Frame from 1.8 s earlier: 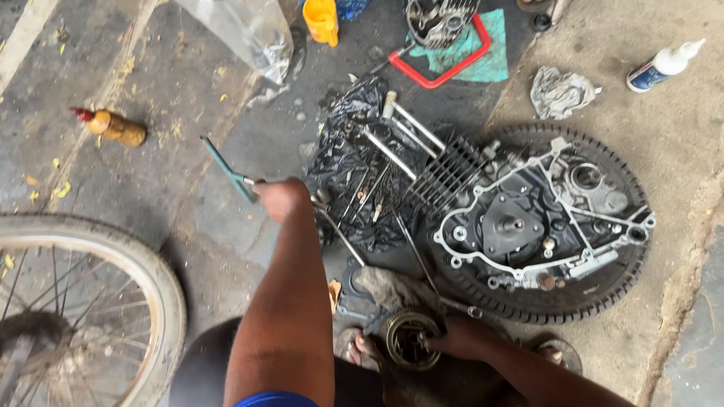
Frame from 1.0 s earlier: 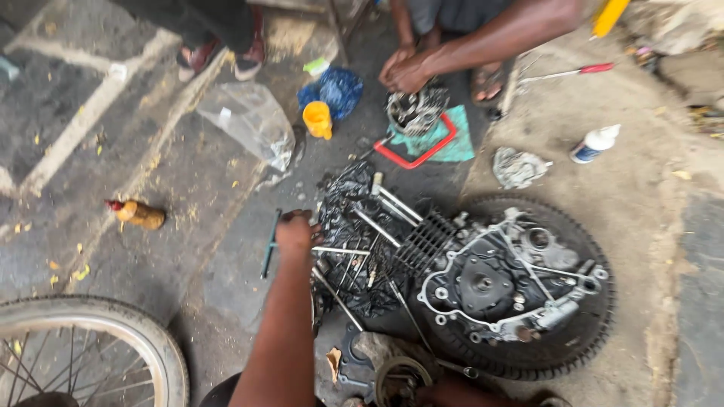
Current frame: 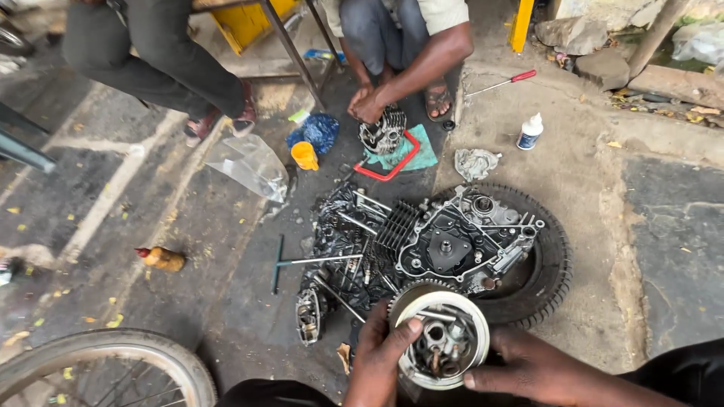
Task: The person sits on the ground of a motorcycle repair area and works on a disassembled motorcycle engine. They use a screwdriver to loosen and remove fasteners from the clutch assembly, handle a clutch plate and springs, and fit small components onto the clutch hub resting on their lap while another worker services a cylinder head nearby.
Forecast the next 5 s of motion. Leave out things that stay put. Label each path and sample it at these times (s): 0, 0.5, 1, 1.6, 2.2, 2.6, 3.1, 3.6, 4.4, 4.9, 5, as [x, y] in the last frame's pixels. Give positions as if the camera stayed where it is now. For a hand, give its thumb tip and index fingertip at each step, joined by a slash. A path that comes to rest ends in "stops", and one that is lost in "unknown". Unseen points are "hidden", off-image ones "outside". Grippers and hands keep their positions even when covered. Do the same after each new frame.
round metal flywheel drum with gear ring: [440, 335] [428, 332] [422, 333] [425, 331] [445, 334] [436, 339] [446, 368] [431, 377] [425, 376] [400, 366] [400, 366]
small metal screw: hidden hidden hidden hidden hidden hidden [471, 295] [468, 291] [470, 293] [451, 270] [448, 266]
left hand: [414, 315]/[413, 305] [406, 316]/[406, 306] [409, 326]/[407, 305] [423, 335]/[408, 315] [442, 349]/[401, 324] [432, 336]/[424, 319] [455, 363]/[427, 330] [435, 378]/[428, 341] [424, 355]/[423, 344] [446, 273]/[470, 286] [419, 279]/[446, 272]
right hand: [466, 382]/[443, 349] [460, 383]/[448, 351] [453, 386]/[439, 353] outside/[436, 357] outside/[469, 378] [465, 391]/[471, 381] [481, 297]/[474, 303] [476, 294]/[471, 300] [482, 292]/[475, 296] [450, 280]/[446, 282] [422, 290]/[419, 286]

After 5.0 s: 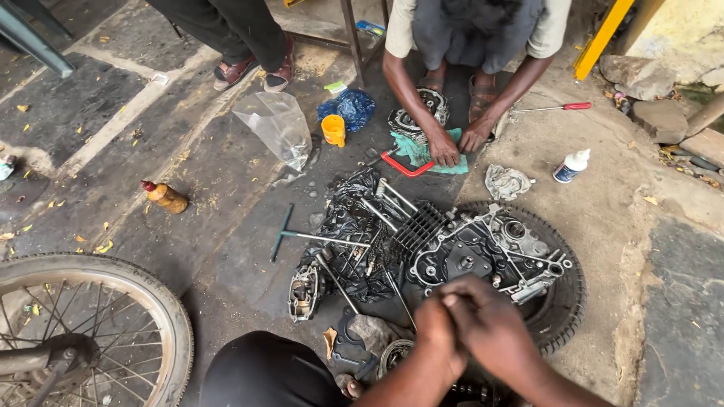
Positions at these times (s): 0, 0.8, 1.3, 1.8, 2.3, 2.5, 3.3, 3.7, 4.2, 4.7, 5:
small metal screw: [474, 277] [454, 243] hidden hidden hidden hidden hidden hidden hidden hidden hidden
left hand: [446, 284]/[477, 284] [383, 202]/[388, 215] [388, 203]/[393, 218] [395, 212]/[400, 229] [395, 214]/[396, 231] [395, 215]/[395, 233] [395, 217]/[395, 233] [393, 216]/[395, 232] [394, 219]/[397, 234] [385, 225]/[398, 223] [382, 223]/[394, 219]
right hand: [451, 297]/[446, 292] [453, 245]/[455, 240] [450, 248]/[445, 241] [447, 249]/[457, 246] [446, 251]/[456, 245] [447, 250]/[452, 244] [451, 249]/[454, 245] [447, 251]/[455, 245] [448, 249]/[455, 240] [449, 247]/[459, 246] [450, 250]/[457, 248]

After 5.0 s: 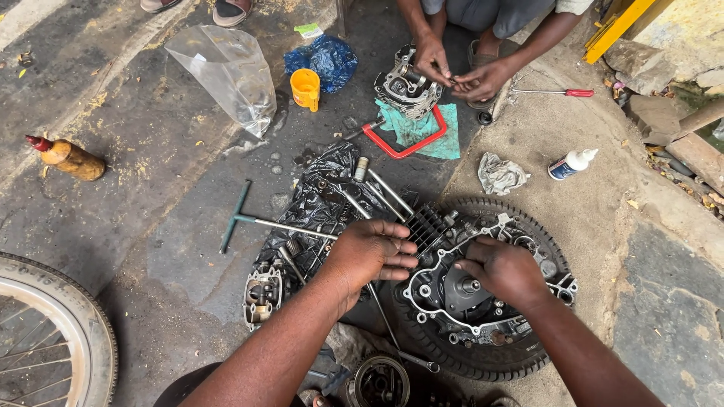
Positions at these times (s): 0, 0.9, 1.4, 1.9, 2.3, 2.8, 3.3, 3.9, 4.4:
small metal screw: hidden [422, 259] [442, 265] [507, 276] [491, 287] [491, 288] hidden hidden hidden
left hand: [394, 244]/[405, 236] [421, 248]/[429, 246] [437, 263]/[443, 255] [409, 229]/[416, 230] [408, 234]/[413, 236] [408, 235]/[414, 237] [409, 239]/[414, 243] stops
right hand: [457, 268]/[464, 264] [424, 275]/[433, 258] [440, 275]/[443, 253] [511, 278]/[511, 272] [492, 288]/[491, 282] [488, 291]/[487, 282] [490, 293]/[491, 282] [483, 291]/[492, 280] [490, 293]/[488, 279]

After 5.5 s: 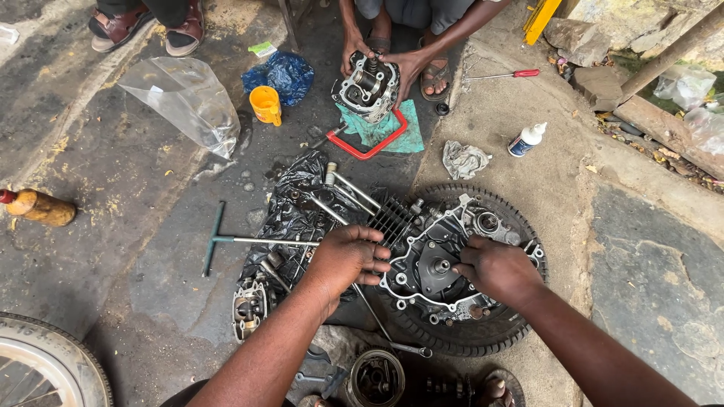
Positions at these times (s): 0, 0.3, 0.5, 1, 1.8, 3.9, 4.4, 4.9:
left hand: [369, 248]/[379, 238] [370, 250]/[379, 238] [368, 251]/[379, 238] [378, 256]/[382, 240] [398, 269]/[412, 263] unknown
right hand: [453, 271]/[466, 265] [453, 270]/[466, 266] [458, 268]/[456, 262] [454, 271]/[462, 265] [407, 295]/[414, 272] [458, 296]/[447, 293] [445, 297]/[423, 282] [444, 297]/[428, 279]

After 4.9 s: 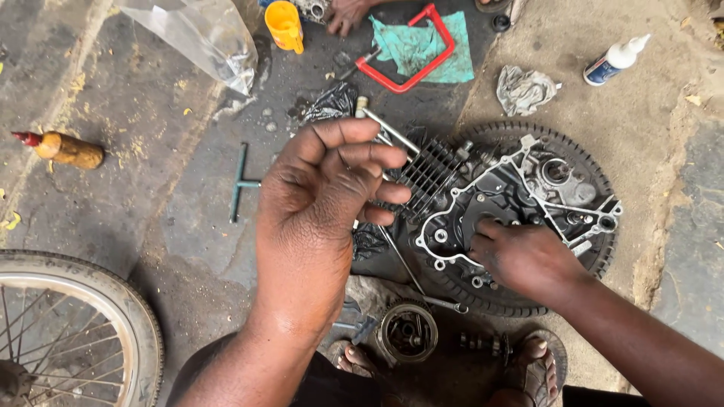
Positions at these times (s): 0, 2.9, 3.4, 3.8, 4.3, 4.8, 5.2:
right hand: [497, 261]/[478, 238] [530, 41]/[548, 37] [559, 34]/[573, 37] outside outside outside [674, 211]/[687, 177]

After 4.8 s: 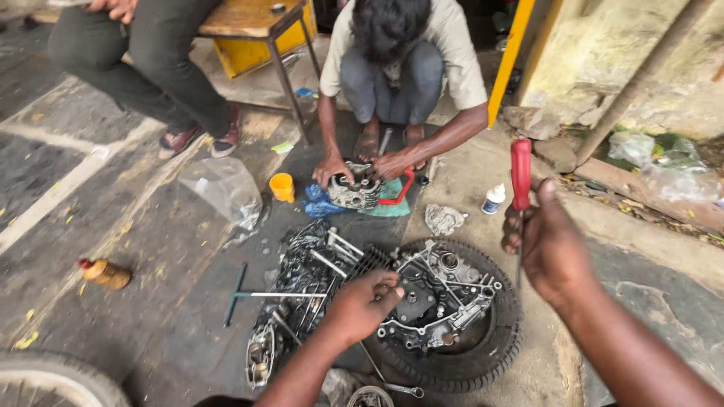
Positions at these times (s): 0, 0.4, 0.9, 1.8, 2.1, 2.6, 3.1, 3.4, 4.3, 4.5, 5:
red-handled screwdriver: [520, 203] [451, 253] [434, 261] [421, 248] [416, 253] [433, 262] [421, 253] [427, 254] [422, 256] [435, 252] [427, 257]
left hand: [402, 293]/[395, 277] [391, 298]/[384, 283] stops
right hand: [550, 183]/[509, 185] [442, 264]/[444, 247] [430, 275]/[433, 246] [409, 258]/[414, 228] [408, 262]/[412, 233] [424, 275]/[418, 238] [417, 258]/[412, 239] [417, 263]/[423, 241] [415, 265]/[410, 224] [426, 264]/[425, 225] [421, 263]/[421, 235]

